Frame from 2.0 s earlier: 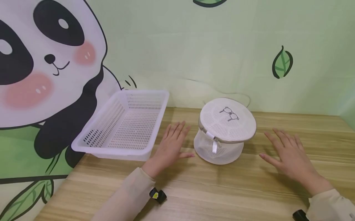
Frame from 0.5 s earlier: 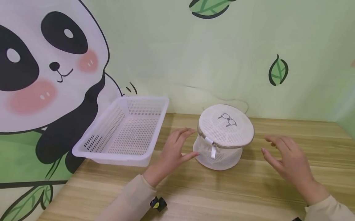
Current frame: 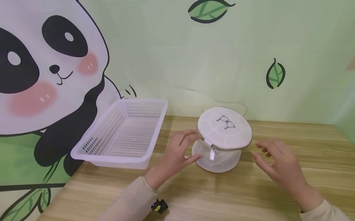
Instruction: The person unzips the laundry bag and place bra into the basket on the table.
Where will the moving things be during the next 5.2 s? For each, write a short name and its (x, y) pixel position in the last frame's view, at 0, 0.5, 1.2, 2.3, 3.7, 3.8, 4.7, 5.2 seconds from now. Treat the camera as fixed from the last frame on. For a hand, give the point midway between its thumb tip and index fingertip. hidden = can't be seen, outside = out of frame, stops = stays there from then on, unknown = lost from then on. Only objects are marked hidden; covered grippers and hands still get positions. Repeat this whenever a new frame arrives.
left hand: (198, 143) (204, 144) (208, 142) (212, 146) stops
right hand: (248, 146) (237, 149) (220, 153) (217, 154) stops

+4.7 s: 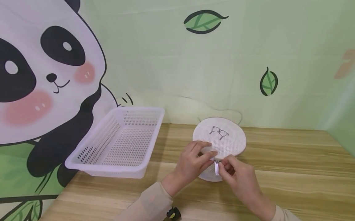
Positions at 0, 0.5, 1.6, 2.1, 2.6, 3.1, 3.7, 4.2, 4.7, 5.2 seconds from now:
left hand: (211, 152) (210, 152) (207, 150) (205, 149) (205, 149) (203, 149) (202, 147) (200, 146) (198, 144) (197, 144)
right hand: (216, 162) (216, 162) (220, 159) (222, 159) (221, 160) (222, 159) (225, 157) (226, 155) (229, 154) (230, 153)

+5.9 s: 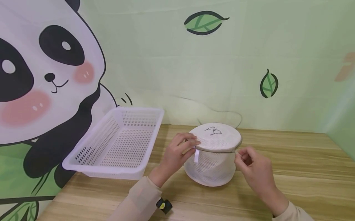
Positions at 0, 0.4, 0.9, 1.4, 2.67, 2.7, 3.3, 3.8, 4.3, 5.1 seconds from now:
left hand: (194, 143) (193, 141) (195, 142) (203, 146) (214, 154) (214, 154) (212, 154) stops
right hand: (232, 153) (230, 154) (227, 156) (225, 157) (220, 160) (220, 160) (216, 162) stops

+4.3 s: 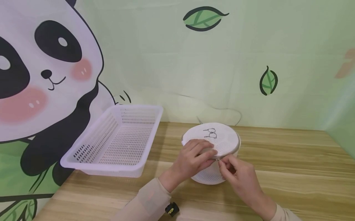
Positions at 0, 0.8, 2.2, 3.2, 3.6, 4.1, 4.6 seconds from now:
left hand: (211, 153) (210, 153) (207, 150) (202, 147) (201, 145) (200, 144) (198, 143)
right hand: (216, 161) (216, 161) (222, 157) (225, 155) (225, 154) stops

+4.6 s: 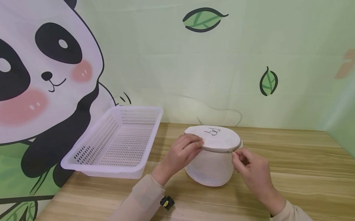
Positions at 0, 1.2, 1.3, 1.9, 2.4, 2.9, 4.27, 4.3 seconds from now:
left hand: (199, 143) (197, 141) (197, 141) (194, 139) (196, 141) (207, 148) (210, 154) (210, 154)
right hand: (228, 153) (230, 151) (231, 151) (227, 152) (226, 153) (223, 155) (217, 160) (217, 161)

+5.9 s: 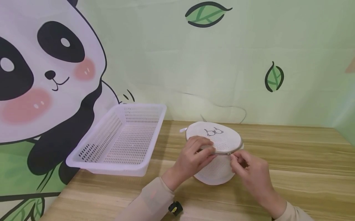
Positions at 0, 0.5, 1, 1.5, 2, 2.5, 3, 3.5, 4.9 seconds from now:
left hand: (210, 150) (208, 149) (206, 148) (205, 145) (203, 143) (201, 141) (200, 140) (199, 139) (202, 139)
right hand: (226, 155) (228, 153) (230, 151) (232, 150) (235, 148) (236, 146) (237, 146) (238, 146) (233, 150)

